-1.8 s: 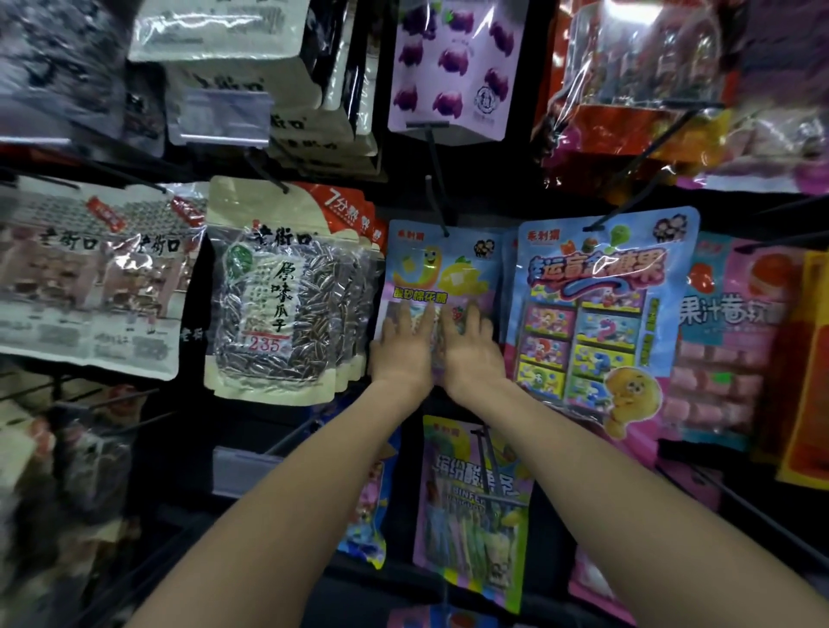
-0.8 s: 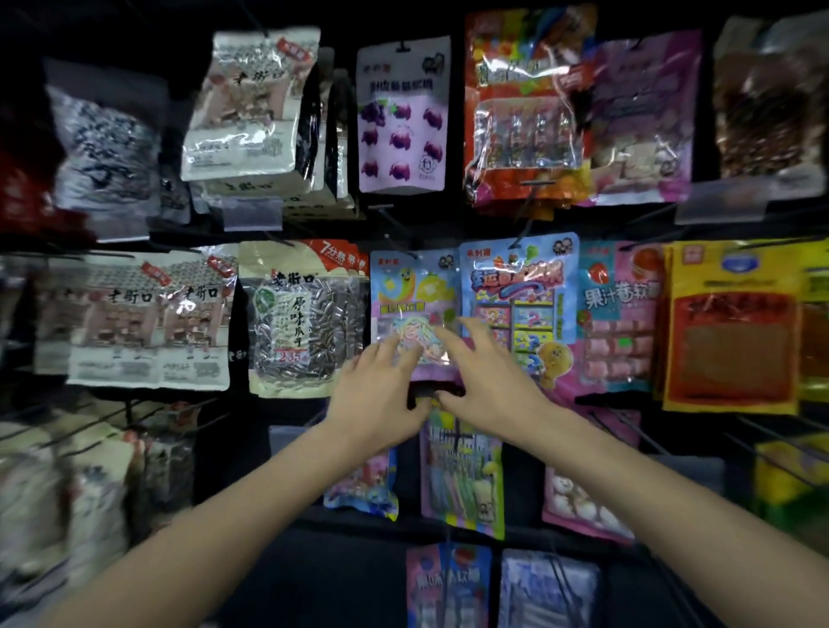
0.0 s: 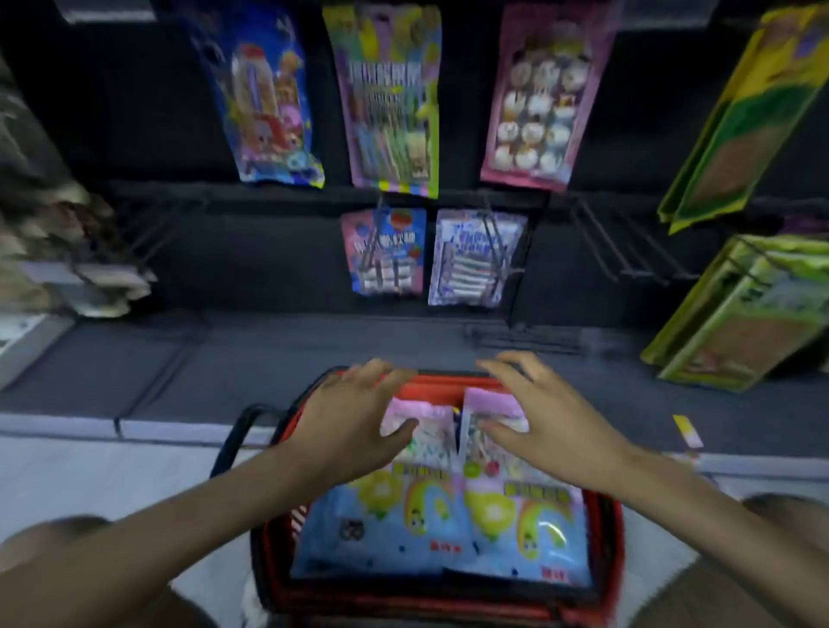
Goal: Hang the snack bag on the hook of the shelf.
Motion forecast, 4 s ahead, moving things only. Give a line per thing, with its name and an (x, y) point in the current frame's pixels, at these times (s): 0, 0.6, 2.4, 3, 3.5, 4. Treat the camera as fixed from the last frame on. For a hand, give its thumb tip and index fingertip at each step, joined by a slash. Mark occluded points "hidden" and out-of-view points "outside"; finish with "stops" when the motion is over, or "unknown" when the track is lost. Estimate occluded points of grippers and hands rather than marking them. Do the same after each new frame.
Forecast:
blue and pink marshmallow bag: (395, 486) (398, 470) (479, 382) (425, 300) (336, 82) outside
left hand: (415, 423)/(407, 378) (390, 435)/(378, 413) (450, 384)/(441, 396) (392, 328)/(379, 313) (314, 168)/(235, 89) outside
right hand: (479, 421)/(479, 361) (441, 534)/(438, 460) (526, 361)/(494, 361) (484, 342)/(498, 316) (438, 166)/(499, 61) outside

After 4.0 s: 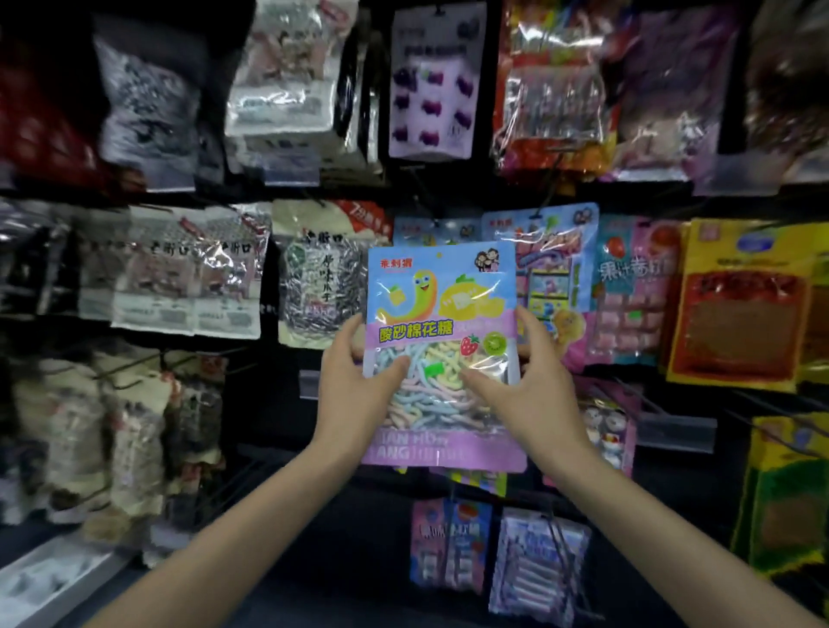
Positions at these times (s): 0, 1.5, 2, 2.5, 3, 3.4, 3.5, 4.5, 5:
blue and pink marshmallow bag: (442, 355) (411, 280) (412, 280) (410, 276) (415, 280) (420, 288) (419, 286) (431, 282) (437, 283)
left hand: (405, 353)/(370, 314) (379, 274)/(347, 245) (377, 274)/(351, 249) (380, 274)/(347, 249) (387, 272)/(359, 251) (402, 289)/(389, 275) (399, 288)/(381, 272) (427, 283)/(399, 255) (439, 288)/(410, 255)
right hand: (463, 364)/(521, 296) (427, 285)/(473, 234) (432, 285)/(483, 237) (421, 274)/(479, 229) (426, 274)/(479, 238) (442, 296)/(482, 260) (439, 302)/(478, 260) (445, 300)/(472, 253) (447, 301)/(476, 252)

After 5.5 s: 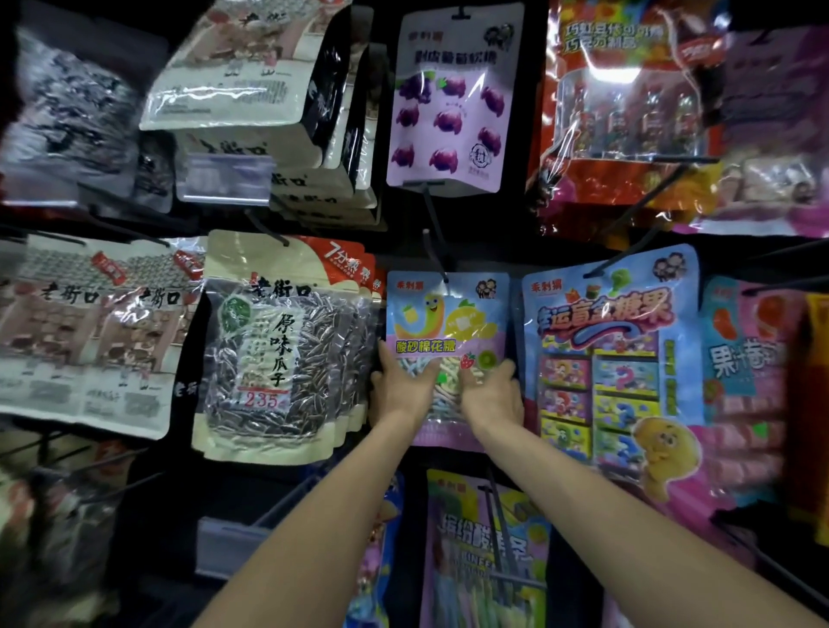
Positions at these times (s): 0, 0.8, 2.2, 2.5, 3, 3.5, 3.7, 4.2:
left hand: (440, 355)/(379, 338) (425, 358)/(377, 342) (421, 371)/(428, 325) (407, 398)/(425, 331) (413, 431)/(429, 354) (432, 428)/(433, 357) (463, 492)/(448, 376) outside
right hand: (466, 369)/(500, 368) (450, 368)/(497, 368) (451, 374)/(452, 328) (471, 396)/(457, 346) (475, 416)/(450, 355) (470, 418)/(451, 343) (502, 498)/(494, 382) unknown

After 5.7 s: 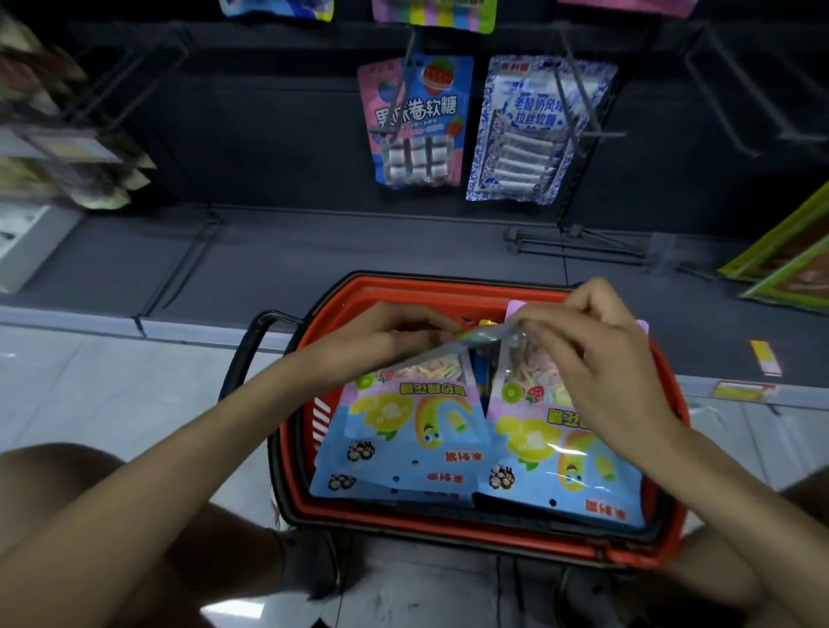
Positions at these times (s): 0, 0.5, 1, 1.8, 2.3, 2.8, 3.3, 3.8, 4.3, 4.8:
blue and pink marshmallow bag: (477, 339) (548, 355) (519, 284) outside hidden hidden hidden hidden hidden hidden
left hand: (442, 337)/(461, 331) (495, 362)/(477, 264) (460, 315)/(452, 305) (386, 204)/(375, 157) unknown

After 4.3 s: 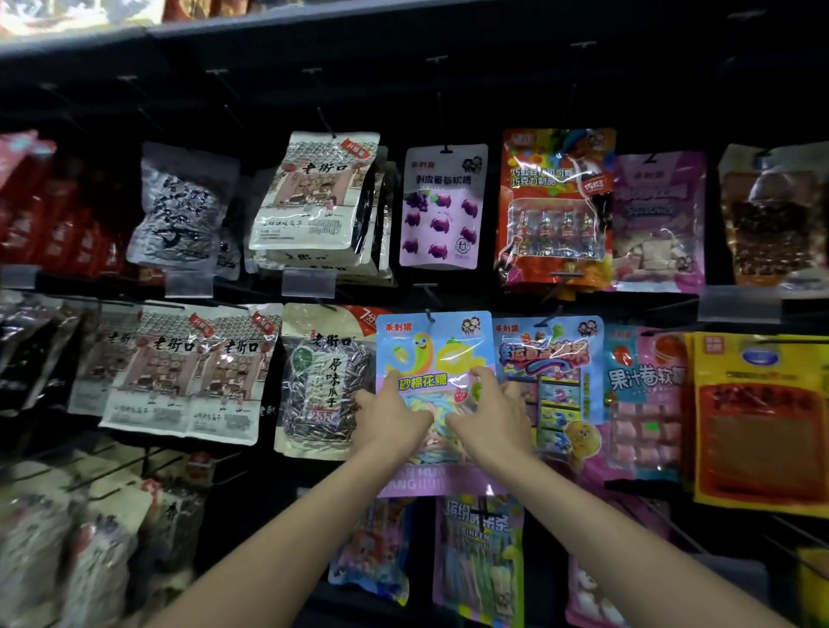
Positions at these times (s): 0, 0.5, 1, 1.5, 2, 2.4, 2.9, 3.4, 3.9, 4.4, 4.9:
blue and pink marshmallow bag: (437, 399) (433, 391) (441, 385) (442, 384) (441, 385) (442, 382) (440, 383) (441, 383) (442, 383) (442, 384) (463, 425)
left hand: (426, 414)/(395, 369) (430, 407)/(394, 363) (440, 400)/(405, 361) (433, 382)/(409, 359) (435, 382)/(397, 386) (429, 380)/(392, 376) (434, 388)/(413, 390) (410, 423)/(427, 367) (418, 427)/(425, 371) (438, 436)/(434, 395) (472, 599)/(474, 559)
right hand: (447, 413)/(470, 370) (444, 415)/(469, 365) (443, 405)/(471, 360) (456, 404)/(468, 362) (459, 386)/(489, 386) (459, 383)/(481, 391) (445, 423)/(441, 378) (463, 418)/(448, 366) (460, 415)/(446, 376) (467, 428)/(448, 381) (529, 605)/(509, 560)

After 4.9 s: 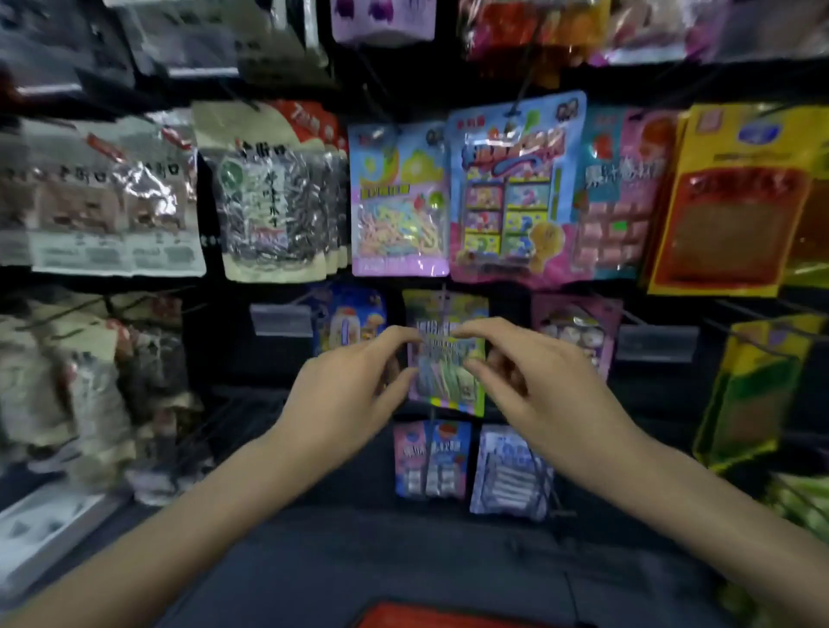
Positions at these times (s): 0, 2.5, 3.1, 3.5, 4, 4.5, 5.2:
blue and pink marshmallow bag: hidden outside (499, 582) (495, 618) (484, 576) (460, 374) (386, 191)
left hand: (419, 368)/(422, 338) outside outside/(472, 600) outside outside/(434, 600) (413, 418)/(376, 379) (354, 212)/(297, 163)
right hand: (468, 364)/(451, 329) outside outside/(545, 607) outside outside/(546, 610) (511, 425)/(546, 375) (410, 228)/(446, 153)

